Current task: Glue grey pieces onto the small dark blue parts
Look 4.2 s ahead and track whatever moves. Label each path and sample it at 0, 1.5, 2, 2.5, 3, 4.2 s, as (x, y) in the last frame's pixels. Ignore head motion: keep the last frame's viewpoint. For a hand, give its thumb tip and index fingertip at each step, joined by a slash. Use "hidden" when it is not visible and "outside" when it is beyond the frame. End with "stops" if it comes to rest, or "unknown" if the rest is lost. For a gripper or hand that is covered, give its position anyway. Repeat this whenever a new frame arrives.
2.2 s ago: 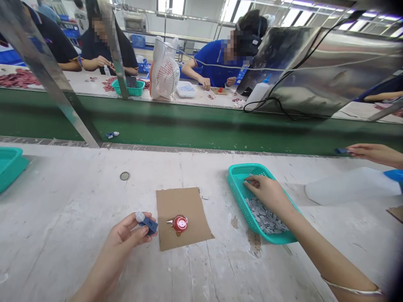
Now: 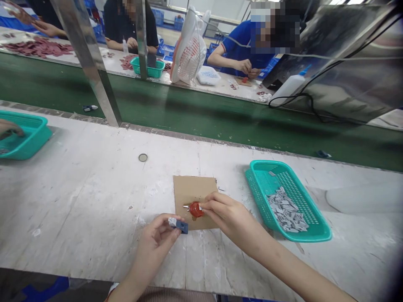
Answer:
small dark blue part with grey tip: (179, 225) (197, 222) (197, 224) (209, 236) (211, 232) (184, 123)
white plastic bottle with blue nozzle: (370, 196) (370, 196) (370, 196) (370, 196) (370, 196) outside
small flat grey piece: (201, 206) (205, 222) (204, 227) (218, 242) (220, 238) hidden
left hand: (181, 226)/(182, 220) (203, 227)/(200, 218) (201, 230)/(200, 221) (213, 239)/(211, 236) (213, 232)/(211, 221) (188, 125)/(183, 120)
right hand: (205, 207)/(198, 213) (208, 222)/(202, 223) (205, 228)/(204, 232) (219, 216)/(204, 224) (220, 213)/(193, 212) (372, 210)/outside

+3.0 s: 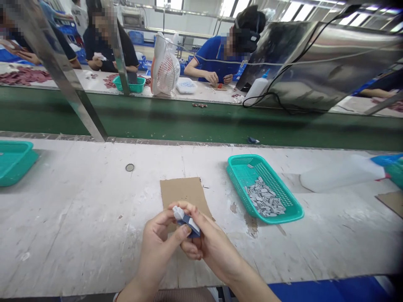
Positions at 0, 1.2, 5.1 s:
small dark blue part with grey tip: (187, 222) (166, 130) hidden
white plastic bottle with blue nozzle: (345, 172) (360, 180) (101, 147)
left hand: (189, 222)/(189, 214) (169, 132)/(165, 128) unknown
right hand: (189, 203)/(171, 208) (332, 186)/(382, 199) (110, 168)/(114, 142)

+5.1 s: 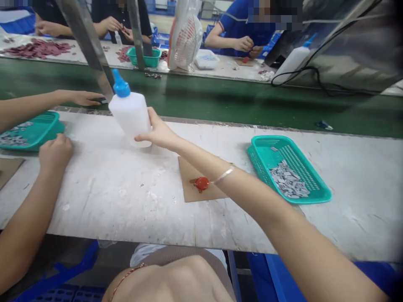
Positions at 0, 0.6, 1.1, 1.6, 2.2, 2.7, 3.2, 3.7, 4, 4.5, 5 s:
small dark blue part with grey tip: hidden hidden (170, 199) (188, 203) (199, 199) (194, 197) (196, 192) (208, 188) (208, 189) (218, 190) (225, 182)
white plastic bottle with blue nozzle: (131, 113) (77, 110) (86, 113) stops
small flat grey piece: hidden hidden hidden hidden (219, 179) (207, 178) (215, 178) (215, 188) (214, 192) (222, 198) (220, 193)
right hand: (137, 138)/(140, 113) (97, 133)/(97, 114) (285, 152)/(277, 152) (272, 168)/(267, 170) (224, 180)/(218, 176) (212, 179)/(205, 179) (215, 178)/(212, 177) (217, 190)/(213, 187) (216, 192)/(212, 192) (223, 179)/(209, 184) (224, 178)/(203, 174)

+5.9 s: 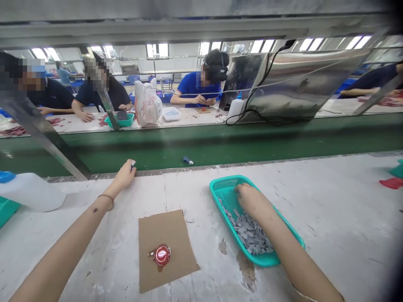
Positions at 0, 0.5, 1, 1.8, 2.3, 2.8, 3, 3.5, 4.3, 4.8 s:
small dark blue part with grey tip: (188, 160) (188, 160) (157, 162) (119, 253) (118, 259) (121, 258) (122, 259) (124, 261) (125, 262) (122, 261)
small flat grey piece: hidden hidden (213, 208) (175, 232) (176, 236) (176, 237) (169, 240) (156, 249) (159, 241) (131, 256)
left hand: (135, 167)/(136, 163) (163, 160)/(166, 153) (159, 164)/(164, 164) (126, 247)/(134, 238) (128, 255)/(129, 253) (130, 257)/(131, 252) (131, 260)/(131, 253) (132, 262)/(132, 255) (134, 263)/(136, 256) (130, 262)/(133, 255)
right hand: (243, 194)/(235, 191) (234, 193)/(228, 192) (212, 207)/(213, 209) (178, 233)/(171, 230) (180, 236)/(179, 243) (180, 235)/(175, 239) (172, 240)/(167, 243) (162, 248)/(154, 256) (159, 240)/(159, 240) (133, 255)/(128, 259)

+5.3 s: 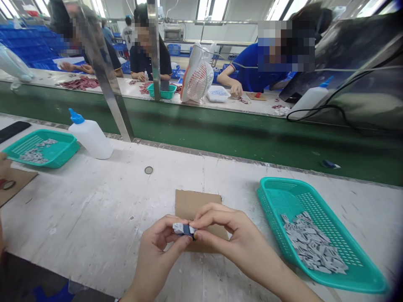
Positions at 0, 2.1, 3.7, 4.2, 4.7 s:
small dark blue part with grey tip: (185, 230) (168, 135) (124, 123) hidden hidden
small dark blue part with grey tip: (330, 165) (330, 165) (140, 175) (137, 180) (166, 182)
left hand: (189, 232)/(188, 226) (178, 133)/(175, 127) (172, 180)/(175, 179) (173, 182)/(175, 181) (179, 186)/(179, 183)
right hand: (194, 229)/(190, 233) (280, 200)/(269, 197) unknown

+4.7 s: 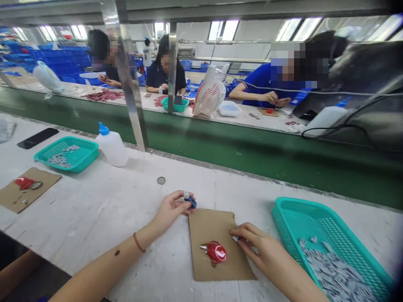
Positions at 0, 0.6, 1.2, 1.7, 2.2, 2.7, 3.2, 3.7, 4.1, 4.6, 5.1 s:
small dark blue part with grey tip: (190, 200) (193, 207) (174, 204) (197, 218) (204, 222) (203, 222) (203, 222) (203, 220) (202, 220) (217, 229) (274, 247)
small flat grey piece: (237, 237) (234, 236) (233, 234) (232, 232) (221, 250) (222, 251) (222, 252) (209, 220) (206, 223) (216, 233) (252, 244)
left hand: (193, 201)/(192, 197) (199, 210)/(198, 206) (185, 208)/(197, 198) (204, 221)/(202, 215) (202, 224)/(205, 221) (204, 224)/(205, 221) (204, 224)/(205, 221) (205, 224)/(204, 221) (205, 225)/(204, 223) (208, 232)/(212, 229) (242, 240)/(243, 235)
right hand: (241, 235)/(227, 235) (235, 237)/(229, 238) (155, 189)/(159, 179) (237, 239)/(232, 239) (227, 252)/(216, 251) (228, 252)/(218, 250) (228, 253)/(219, 252) (211, 222)/(207, 222) (207, 223)/(204, 225) (222, 221)/(209, 216) (255, 222)/(236, 224)

